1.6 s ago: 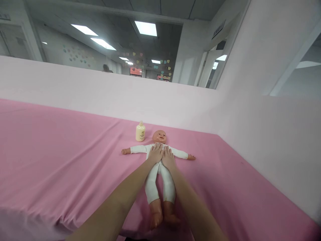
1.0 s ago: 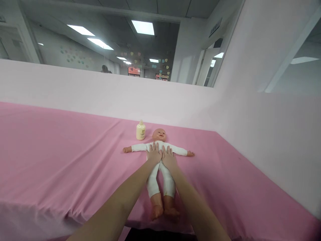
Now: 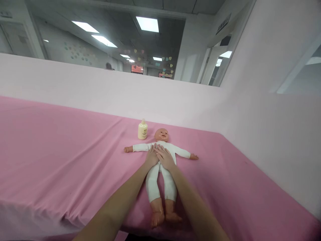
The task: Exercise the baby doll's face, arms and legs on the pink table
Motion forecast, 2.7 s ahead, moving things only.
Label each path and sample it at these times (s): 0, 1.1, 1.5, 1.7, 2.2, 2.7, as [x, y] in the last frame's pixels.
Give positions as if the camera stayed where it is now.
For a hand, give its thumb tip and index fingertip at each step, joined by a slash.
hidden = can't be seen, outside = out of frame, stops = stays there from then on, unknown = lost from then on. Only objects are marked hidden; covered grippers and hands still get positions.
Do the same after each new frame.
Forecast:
left hand: [160, 153]/[162, 145] [154, 149]/[157, 144] [156, 149]/[155, 144] [154, 148]/[153, 144] [145, 146]/[142, 141] [147, 147]/[143, 141]
right hand: [159, 153]/[154, 147] [156, 155]/[154, 146] [160, 149]/[163, 142] [162, 148]/[166, 143] unknown

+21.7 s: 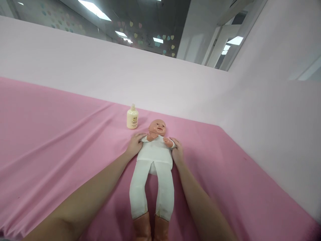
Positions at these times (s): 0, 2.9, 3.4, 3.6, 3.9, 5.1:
left hand: [140, 141]/[147, 134] [142, 137]/[143, 129] [142, 140]/[147, 131] [142, 137]/[140, 127] [140, 133]/[138, 127] [140, 136]/[142, 127]

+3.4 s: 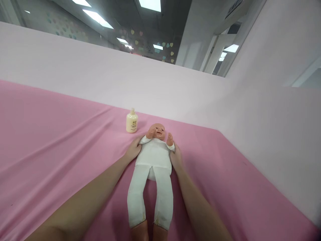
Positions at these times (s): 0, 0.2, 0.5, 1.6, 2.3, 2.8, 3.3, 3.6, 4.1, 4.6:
left hand: [141, 144]/[146, 135] [141, 141]/[139, 131] [139, 137]/[137, 131] [139, 140]/[141, 131] [141, 143]/[148, 136] stops

